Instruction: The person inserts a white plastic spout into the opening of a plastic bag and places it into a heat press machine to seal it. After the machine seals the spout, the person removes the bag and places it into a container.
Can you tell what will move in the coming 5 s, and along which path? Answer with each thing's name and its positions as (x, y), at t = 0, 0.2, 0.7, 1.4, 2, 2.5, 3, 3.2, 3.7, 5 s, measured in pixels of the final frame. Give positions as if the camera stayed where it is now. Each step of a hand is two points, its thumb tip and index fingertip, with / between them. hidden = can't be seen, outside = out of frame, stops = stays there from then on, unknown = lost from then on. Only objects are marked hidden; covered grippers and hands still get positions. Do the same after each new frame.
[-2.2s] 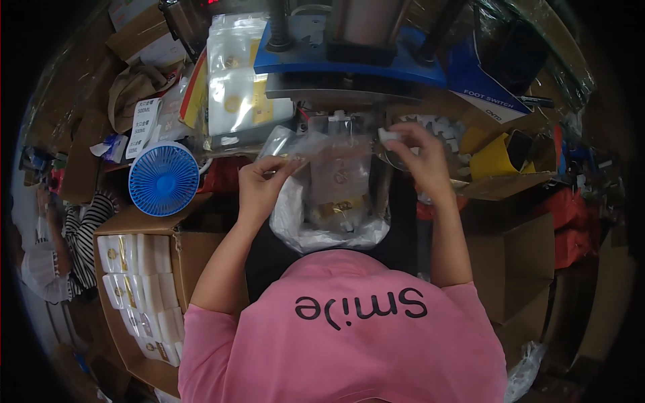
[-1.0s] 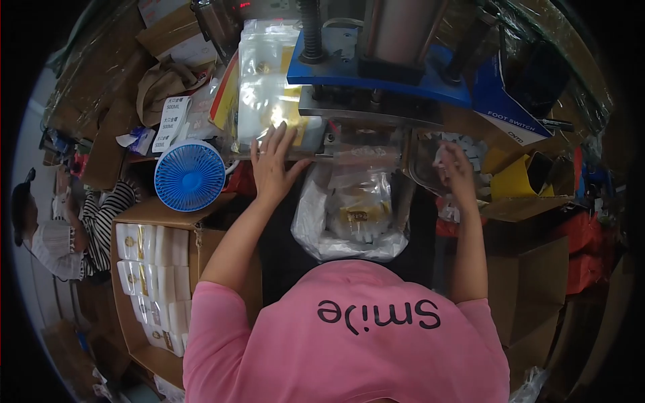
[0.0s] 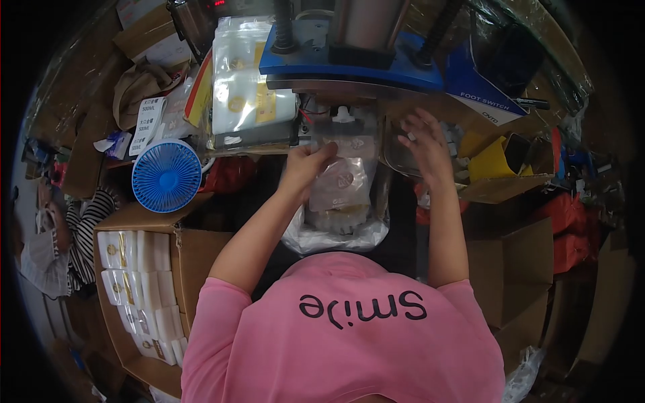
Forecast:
clear printed pouch: (254, 103) (254, 103) (254, 120) (340, 176) (340, 156) (340, 156) hidden hidden hidden hidden
clear printed pouch: hidden hidden hidden (253, 103) (253, 103) (286, 138) (341, 181) (343, 172) (342, 158) hidden
clear printed pouch: hidden hidden hidden hidden hidden hidden (255, 103) (255, 103) (250, 108) (338, 168)
white plastic spout: hidden hidden (420, 138) (353, 144) hidden hidden hidden hidden hidden hidden
white plastic spout: hidden hidden hidden hidden hidden (425, 137) (352, 153) (344, 116) hidden hidden
white plastic spout: hidden hidden hidden hidden hidden hidden hidden hidden (415, 133) (339, 120)
left hand: (336, 146)/(335, 154) (331, 138)/(334, 146) (252, 145)/(253, 139) (329, 178)/(331, 182) (294, 117)/(285, 108) (273, 158)/(273, 155) (330, 182)/(330, 185) (332, 151)/(333, 158) (278, 129)/(261, 111) (316, 130)/(314, 134)
right hand: (414, 124)/(414, 109) (421, 133)/(422, 118) (422, 137)/(418, 131) (356, 153)/(351, 147) (415, 136)/(417, 123) (425, 135)/(426, 128) (350, 158)/(349, 146) (407, 127)/(410, 121) (412, 137)/(417, 127) (421, 160)/(424, 151)

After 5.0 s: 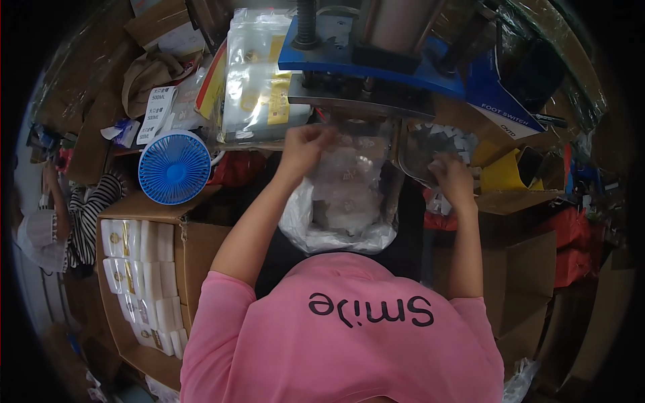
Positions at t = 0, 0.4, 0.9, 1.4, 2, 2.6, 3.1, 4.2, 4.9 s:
clear printed pouch: (264, 99) (266, 106) (266, 115) (354, 192) (353, 171) (354, 173) hidden hidden hidden
clear printed pouch: hidden hidden hidden (270, 105) (270, 105) (311, 157) (350, 181) (348, 201) hidden
clear printed pouch: hidden hidden hidden hidden hidden (269, 96) (269, 96) (328, 171) (354, 178)
white plastic spout: hidden (425, 148) (422, 151) (365, 169) (361, 144) (357, 121) hidden hidden hidden
white plastic spout: hidden hidden hidden hidden (430, 131) (406, 143) (358, 127) (353, 146) hidden
left hand: (331, 130)/(328, 133) (277, 144)/(262, 119) (266, 143)/(269, 133) (342, 195)/(344, 194) (338, 137)/(334, 141) (311, 172)/(310, 169) (342, 158)/(341, 167) (320, 184)/(320, 181) (342, 138)/(343, 147)
right hand: (434, 167)/(438, 158) (425, 153)/(424, 142) (427, 153)/(428, 142) (371, 174)/(368, 160) (432, 139)/(438, 132) (409, 150)/(410, 138) (407, 142)/(409, 134) (375, 168)/(371, 153) (442, 132)/(448, 125)

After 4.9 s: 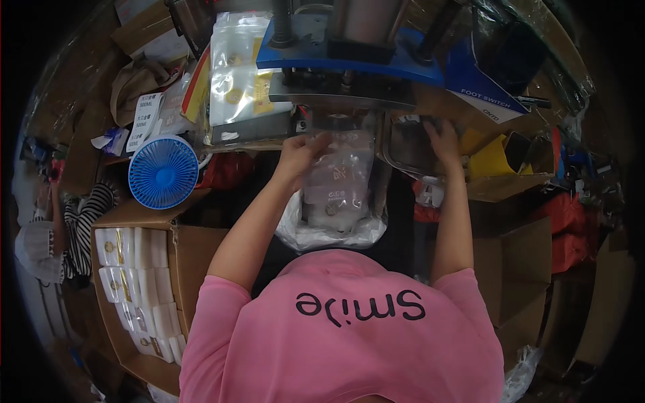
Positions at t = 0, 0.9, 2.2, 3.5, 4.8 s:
clear printed pouch: (339, 171) (332, 198) hidden hidden hidden
clear printed pouch: (251, 96) (312, 160) (337, 163) hidden hidden
clear printed pouch: hidden (248, 96) (251, 114) (339, 167) hidden
clear printed pouch: hidden hidden hidden (251, 97) (330, 178)
left hand: (325, 133)/(327, 143) (306, 171)/(306, 166) (267, 152)/(260, 126) (328, 167)/(328, 172) (308, 187)/(309, 182)
right hand: (426, 123)/(432, 115) (397, 142)/(398, 133) (419, 162)/(421, 150) (357, 144)/(356, 125) (345, 163)/(349, 151)

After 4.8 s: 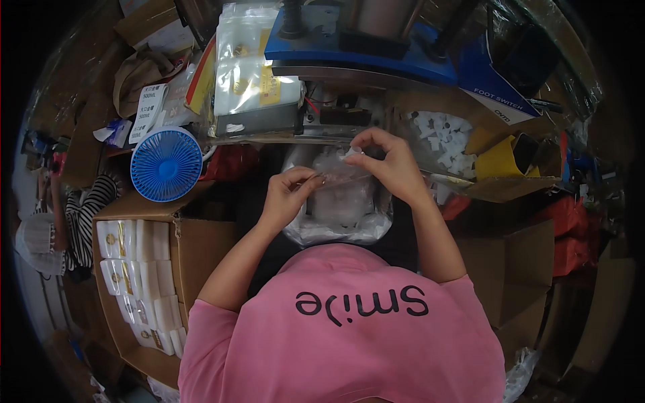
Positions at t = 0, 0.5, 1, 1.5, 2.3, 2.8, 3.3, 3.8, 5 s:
clear printed pouch: (338, 173) (351, 158) (345, 155) (345, 155) hidden hidden hidden hidden hidden
clear printed pouch: (256, 87) (256, 87) (260, 106) (329, 158) (326, 178) (312, 201) (312, 201) hidden hidden
clear printed pouch: hidden hidden hidden (255, 85) (255, 85) (263, 89) (253, 111) (342, 181) (338, 146)
clear printed pouch: hidden hidden hidden hidden hidden hidden hidden (255, 90) (251, 105)
white plastic spout: (354, 154) (351, 107) hidden hidden hidden hidden hidden hidden hidden
left hand: (315, 182)/(316, 176) (333, 128)/(337, 138) (278, 140)/(265, 117) (323, 171)/(322, 168) (334, 129)/(338, 137) (280, 125)/(258, 101) (261, 136)/(260, 132) (329, 189)/(327, 185) (257, 133)/(259, 127)
right hand: (353, 159)/(358, 147) (426, 136)/(429, 128) (417, 130)/(418, 125) (397, 142)/(398, 127) (429, 159)/(433, 152) (394, 119)/(392, 114) (425, 137)/(425, 132) (365, 167)/(355, 147) (415, 135)/(416, 126)

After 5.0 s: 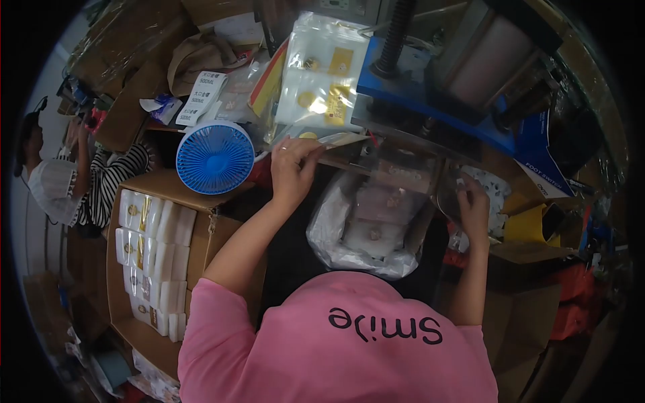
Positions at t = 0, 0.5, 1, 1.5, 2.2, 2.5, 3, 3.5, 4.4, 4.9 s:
clear printed pouch: (321, 126) (387, 215) (395, 199) (396, 192) hidden hidden hidden hidden hidden hidden
clear printed pouch: hidden (323, 103) (323, 103) (321, 125) (389, 205) (399, 197) (396, 188) hidden hidden hidden
clear printed pouch: hidden hidden hidden hidden (324, 103) (324, 103) (320, 127) (387, 217) (394, 189) hidden
clear printed pouch: hidden hidden hidden hidden hidden hidden hidden (332, 109) (319, 124) (377, 205)
white plastic spout: (462, 184) (407, 194) hidden hidden hidden hidden hidden hidden hidden hidden
white plastic spout: hidden hidden (454, 182) (464, 181) (409, 162) hidden hidden hidden hidden hidden
white plastic spout: hidden hidden hidden hidden hidden hidden (463, 187) (409, 200) hidden hidden
white plastic spout: hidden hidden hidden hidden hidden hidden hidden hidden (458, 194) (402, 194)
left hand: (319, 154)/(322, 149) (378, 216)/(377, 215) (392, 169)/(392, 177) (320, 158)/(315, 144) (387, 188)/(383, 192) (393, 164)/(395, 174) (316, 161)/(316, 145) (375, 216)/(374, 217) (337, 161)/(329, 131) (365, 212)/(365, 209)
right hand: (460, 189)/(463, 180) (411, 202)/(411, 188) (454, 192)/(457, 178) (458, 185)/(463, 178) (432, 180)/(441, 163) (453, 205)/(459, 195) (461, 189)/(465, 179) (409, 205)/(411, 190) (456, 196)/(459, 187) (403, 204)/(406, 185)

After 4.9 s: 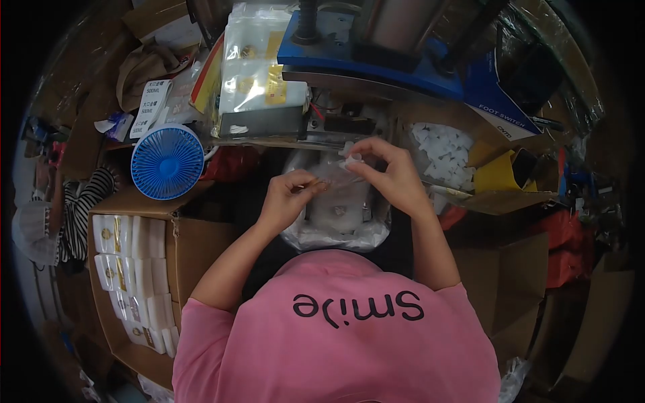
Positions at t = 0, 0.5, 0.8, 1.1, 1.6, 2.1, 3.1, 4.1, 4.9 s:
clear printed pouch: (331, 176) (350, 164) (350, 161) (350, 156) (350, 156) hidden hidden hidden hidden
clear printed pouch: hidden (259, 46) (259, 46) (260, 52) (259, 103) (330, 166) (352, 157) hidden hidden
clear printed pouch: hidden hidden hidden hidden hidden (263, 101) (258, 102) (345, 169) (347, 173)
white plastic spout: (350, 159) (353, 114) hidden hidden hidden hidden hidden hidden hidden
left hand: (318, 185)/(318, 183) (340, 136)/(342, 145) (331, 131)/(333, 140) (265, 74)/(260, 55) (286, 146)/(276, 116) (318, 173)/(319, 170) (283, 122)/(271, 107) (339, 154)/(341, 158) (340, 155)/(341, 161)
right hand: (353, 169)/(353, 150) (356, 213)/(355, 207) (322, 218)/(324, 196) (334, 235)/(329, 216) (419, 164)/(422, 153) (392, 154)/(393, 140) (413, 144)/(417, 131) (398, 135)/(399, 123) (401, 133)/(401, 123)

